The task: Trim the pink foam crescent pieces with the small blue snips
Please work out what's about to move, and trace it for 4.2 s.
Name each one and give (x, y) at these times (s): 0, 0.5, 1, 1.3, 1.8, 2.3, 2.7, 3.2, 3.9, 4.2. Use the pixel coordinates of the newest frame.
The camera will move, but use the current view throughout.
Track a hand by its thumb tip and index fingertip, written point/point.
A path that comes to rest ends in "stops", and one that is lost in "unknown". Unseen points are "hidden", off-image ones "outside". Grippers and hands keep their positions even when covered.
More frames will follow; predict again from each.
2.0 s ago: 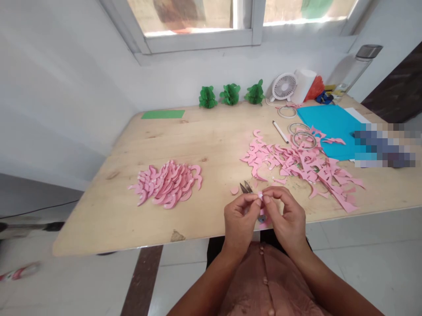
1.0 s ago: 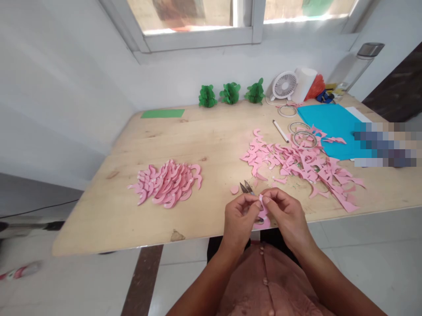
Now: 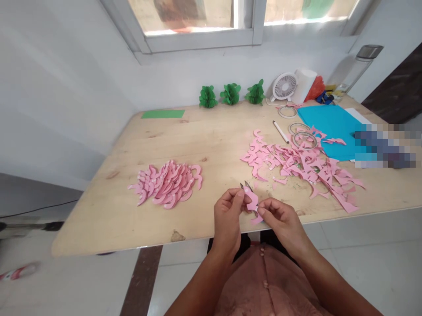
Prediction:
pink S-shaped foam piece: (253, 204) (252, 203) (245, 203) stops
thin pink foam scrap: hidden hidden hidden hidden hidden (279, 173) (280, 177) (274, 182) (271, 186) (271, 186)
left hand: (245, 191)/(246, 198) (252, 203)/(252, 208) (244, 201)/(243, 207) stops
right hand: (257, 208)/(257, 215) (265, 203)/(260, 210) (285, 183)/(282, 182) (277, 177)/(277, 179) (278, 177)/(276, 179) (279, 171)/(281, 173) (283, 170)/(284, 171) (283, 171)/(280, 173) (293, 179)/(292, 180) (308, 179)/(308, 180)

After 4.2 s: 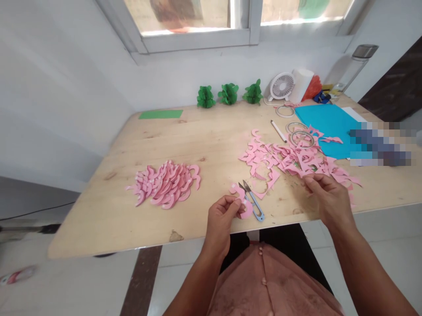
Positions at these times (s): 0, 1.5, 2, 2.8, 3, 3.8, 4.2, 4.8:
pink S-shaped foam piece: (243, 200) (241, 199) (239, 192) (235, 187) (232, 186) (223, 186) (218, 186) (223, 184)
small blue snips: (253, 202) (253, 202) (253, 202) (253, 202) (253, 202) (258, 189) hidden hidden
thin pink foam scrap: (268, 185) (266, 188) (284, 194) hidden hidden hidden hidden hidden
left hand: (242, 201)/(241, 206) (240, 200)/(239, 205) (239, 195)/(237, 199) (233, 190)/(231, 194) (229, 188)/(227, 192) (221, 189)/(218, 192) (217, 189)/(215, 193) (222, 187)/(220, 191)
right hand: (305, 178)/(306, 178) (275, 185)/(266, 182) (289, 176)/(285, 174) (283, 185)/(272, 178) (279, 185)/(274, 180) (253, 204)/(247, 198) (234, 189)/(236, 192) (238, 187)/(241, 192)

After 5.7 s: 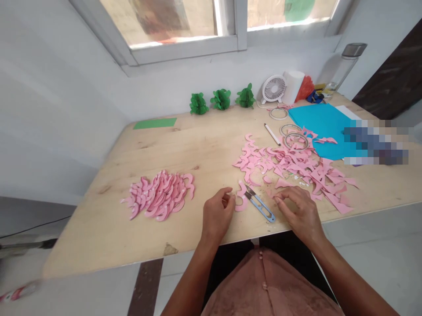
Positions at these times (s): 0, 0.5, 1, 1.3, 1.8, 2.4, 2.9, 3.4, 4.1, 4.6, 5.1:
pink foam crescent: hidden (261, 205) (263, 206) (265, 206) (270, 208) (272, 207) (275, 209) (284, 198) (289, 195) (281, 190) (281, 193)
pink foam crescent: hidden hidden hidden hidden hidden hidden hidden hidden (271, 182) (275, 190) (278, 192)
left hand: (233, 198)/(235, 193) (265, 206)/(267, 216) (265, 208)/(266, 214) (270, 209)/(270, 213) (270, 210)/(270, 210) (275, 212)/(273, 217) (279, 211)/(274, 218) (261, 190)/(263, 190) (269, 180)/(268, 183) (273, 193)/(276, 196) (271, 194)/(274, 196)
right hand: (277, 198)/(278, 201) (268, 210)/(264, 212) (267, 210)/(264, 215) (270, 207)/(269, 212) (272, 204)/(271, 211) (274, 201)/(275, 205) (278, 201)/(278, 206) (286, 195)/(287, 200) (293, 194)/(291, 196) (285, 188)/(282, 193) (284, 192)/(280, 197)

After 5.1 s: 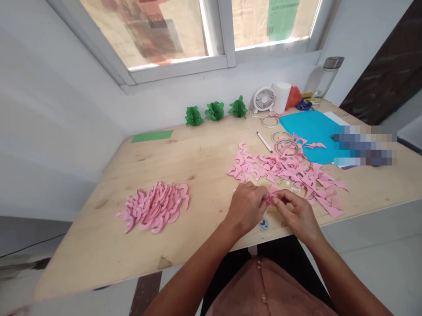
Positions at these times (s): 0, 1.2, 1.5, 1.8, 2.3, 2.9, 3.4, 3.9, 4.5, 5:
pink foam crescent: (272, 199) (270, 211) (270, 212) (271, 212) (271, 207) (280, 198) (280, 197) (281, 197) (281, 196) (277, 195)
pink foam crescent: (269, 198) (270, 205) (269, 206) (271, 205) (272, 200) (281, 193) (281, 193) (283, 192) (282, 191) (278, 190)
left hand: (262, 201)/(266, 202) (274, 209)/(268, 212) (273, 211)/(268, 214) (270, 209)/(268, 211) (273, 202)/(267, 209) (254, 182)/(255, 183) (251, 183)/(251, 186) (260, 172)/(258, 172) (260, 176)/(260, 176) (259, 173)/(261, 170)
right hand: (273, 198)/(271, 203) (271, 206)/(269, 211) (271, 207)/(270, 215) (274, 206)/(272, 213) (273, 203)/(271, 206) (282, 195)/(284, 204) (282, 195)/(283, 203) (283, 194)/(286, 202) (283, 193)/(284, 201) (279, 192)/(278, 198)

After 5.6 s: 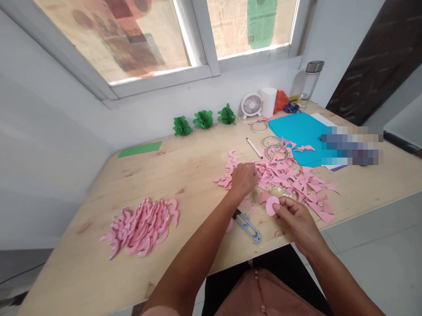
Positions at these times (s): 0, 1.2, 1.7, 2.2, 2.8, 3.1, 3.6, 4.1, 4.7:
left hand: (253, 176)/(257, 177) (255, 205)/(261, 197) (253, 206)/(261, 202) (253, 208)/(261, 202) (253, 208)/(259, 213) (255, 209)/(259, 217) (256, 212)/(259, 222) (258, 215)/(262, 224) (263, 219)/(262, 224)
right hand: (273, 203)/(274, 211) (267, 203)/(270, 210) (265, 205)/(269, 212) (265, 205)/(269, 211) (264, 204)/(269, 212) (265, 204)/(269, 212) (265, 205)/(266, 209) (264, 207)/(267, 214) (267, 206)/(268, 216)

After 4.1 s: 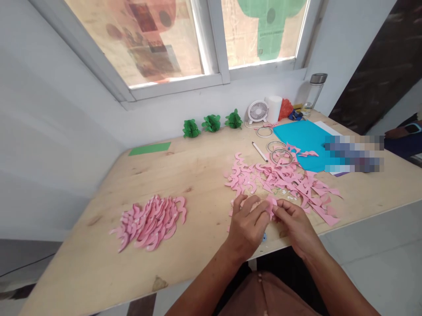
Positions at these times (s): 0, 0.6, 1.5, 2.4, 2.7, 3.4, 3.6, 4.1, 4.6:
pink foam crescent: (271, 206) (272, 207) (271, 206) (269, 207) (268, 207) (270, 207) (267, 210) (264, 216) (264, 214)
pink foam crescent: (272, 202) (272, 202) (273, 202) (271, 202) (270, 202) (271, 201) (269, 204) (266, 211) (265, 208)
left hand: (265, 213)/(269, 221) (270, 216)/(269, 221) (261, 213)/(266, 217) (263, 211)/(264, 221) (262, 209)/(259, 222) (262, 208)/(255, 222) (262, 208)/(256, 223) (263, 212)/(256, 226) (260, 214)/(252, 227)
right hand: (271, 206)/(273, 213) (273, 204)/(274, 214) (273, 204)/(274, 214) (272, 207)/(273, 217) (270, 207)/(272, 219) (273, 206)/(271, 215) (270, 210)/(267, 218) (266, 214)/(264, 223) (266, 211)/(264, 218)

